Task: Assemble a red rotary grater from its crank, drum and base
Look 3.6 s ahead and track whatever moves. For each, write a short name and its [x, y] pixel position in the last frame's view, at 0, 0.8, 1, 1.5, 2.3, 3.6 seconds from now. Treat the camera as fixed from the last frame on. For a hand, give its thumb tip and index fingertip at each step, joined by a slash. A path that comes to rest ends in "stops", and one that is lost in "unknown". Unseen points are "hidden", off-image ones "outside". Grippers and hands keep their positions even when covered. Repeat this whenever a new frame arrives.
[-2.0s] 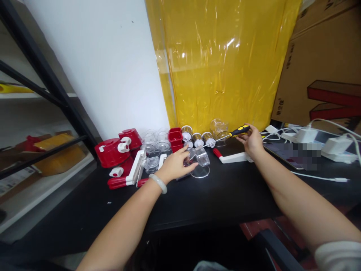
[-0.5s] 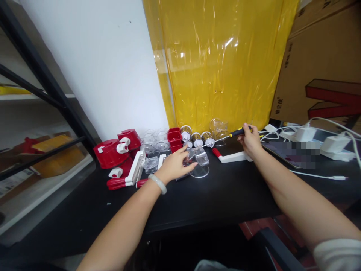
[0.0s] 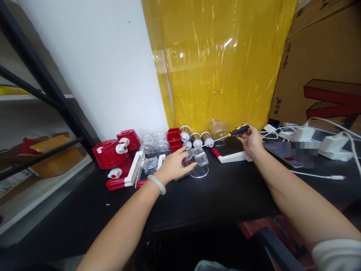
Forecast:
clear plastic grater housing: [197, 161] [197, 162] [198, 162] [198, 161] [198, 161] [198, 154]
left hand: [196, 165]/[187, 165] [196, 165]/[188, 166] [196, 165]/[187, 165] [196, 165]/[188, 166] [195, 165]/[188, 165] [198, 165]/[194, 153]
right hand: [248, 127]/[244, 125] [255, 125]/[248, 128] [251, 124]/[245, 127] [249, 121]/[246, 129] [246, 123]/[242, 126] [255, 122]/[248, 127]

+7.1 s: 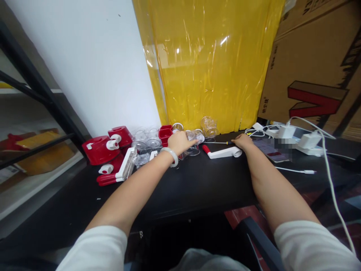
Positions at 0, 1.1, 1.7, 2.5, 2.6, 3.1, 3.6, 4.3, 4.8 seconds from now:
clear plastic grater housing: [192, 142] [189, 153] [189, 153] [190, 145] [190, 144] [191, 139] [193, 124] [192, 132] [190, 134]
red grater base with white knob: [100, 150] [100, 150] [100, 150] [148, 171] [149, 172] [167, 171] [190, 159] [191, 161] [191, 162]
left hand: [199, 140]/[187, 140] [112, 136]/[95, 128] [109, 154]/[89, 142] [152, 179]/[144, 152] [152, 180]/[145, 154] [169, 182]/[164, 152] [189, 168]/[192, 143] [186, 161]/[189, 146] [188, 160]/[189, 144]
right hand: [231, 140]/[233, 141] [232, 136]/[233, 135] [215, 134]/[215, 134] [179, 156]/[168, 152] [178, 155]/[169, 152] [190, 138]/[179, 131] [202, 111]/[193, 108] [195, 118]/[187, 118] [196, 123]/[186, 124]

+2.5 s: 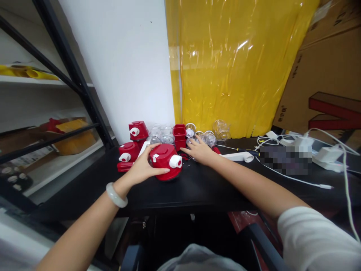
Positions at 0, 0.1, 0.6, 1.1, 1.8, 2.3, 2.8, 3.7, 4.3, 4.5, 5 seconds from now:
clear plastic grater housing: [201, 145] [202, 144] [203, 138] [207, 125] [205, 132] [204, 134] [203, 134] [201, 134] [201, 134] [201, 135] [203, 137]
red grater base with white knob: [165, 162] [166, 163] [181, 165] [202, 157] [202, 160] stops
left hand: [168, 170]/[162, 145] [168, 171]/[163, 147] [183, 174]/[180, 147] [201, 165]/[205, 142] [199, 159]/[201, 145] [200, 158]/[202, 143] [201, 158]/[202, 145] stops
right hand: [191, 154]/[181, 149] [190, 152]/[182, 149] [204, 137]/[194, 130] [219, 113]/[210, 109] [211, 119]/[203, 118] [212, 124]/[202, 124] [201, 123]/[203, 112] [203, 126]/[196, 118] [200, 131]/[207, 122] [199, 130]/[208, 122] [193, 124]/[207, 119]

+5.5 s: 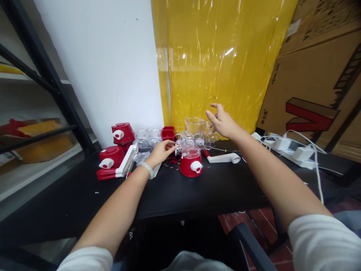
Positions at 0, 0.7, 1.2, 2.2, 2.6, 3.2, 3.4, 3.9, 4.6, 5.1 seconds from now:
white crank with red grip: [221, 158] [221, 158] [217, 158] [183, 183] [165, 180] [175, 176] stops
perforated steel grater drum: hidden hidden hidden [178, 145] [178, 144] [165, 127] [162, 120] [172, 125] [225, 130] [205, 142]
left hand: [178, 148]/[177, 145] [178, 152]/[181, 148] [178, 150]/[183, 145] [176, 151]/[179, 140] [175, 151]/[179, 139] [162, 136]/[160, 122] [161, 128]/[159, 120] [171, 139]/[172, 127] [187, 151]/[179, 132] [187, 152]/[178, 139]

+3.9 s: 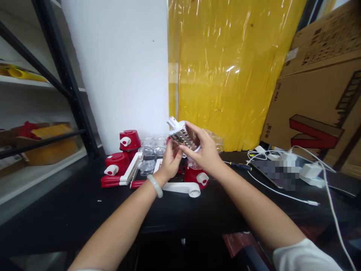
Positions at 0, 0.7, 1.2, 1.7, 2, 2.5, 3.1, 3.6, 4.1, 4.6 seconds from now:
perforated steel grater drum: [183, 135] [232, 142] [211, 153] [207, 153] [207, 153] [207, 152] [208, 154] [207, 153] [203, 153] [203, 152]
left hand: [182, 149]/[182, 137] [195, 161]/[187, 142] [194, 162]/[186, 149] [194, 163]/[188, 149] [194, 163]/[189, 149] [195, 163]/[187, 148] [196, 164]/[186, 148] [195, 164]/[188, 150] [186, 151]/[186, 154] [184, 147]/[178, 148]
right hand: [182, 147]/[185, 122] [239, 136]/[234, 136] [220, 143]/[213, 143] [217, 146]/[213, 151] [217, 144]/[215, 150] [216, 147]/[213, 149] [218, 149]/[214, 150] [218, 151]/[211, 151] [213, 158]/[209, 154] [211, 160]/[208, 154]

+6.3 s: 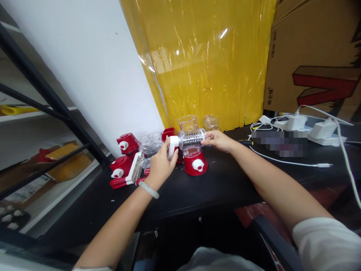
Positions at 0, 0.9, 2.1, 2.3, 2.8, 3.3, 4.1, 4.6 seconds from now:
white crank with red grip: [171, 151] [170, 150] [172, 147] [172, 126] [168, 137] [176, 162] [168, 137] [177, 163]
left hand: [176, 152]/[171, 140] [174, 150]/[171, 140] [161, 157]/[163, 147] [160, 119]/[161, 117] [155, 135]/[155, 135] [168, 185]/[168, 182] [153, 131]/[155, 127] [170, 189]/[171, 180]
right hand: [200, 144]/[200, 142] [200, 144]/[202, 143] [202, 130]/[197, 129] stops

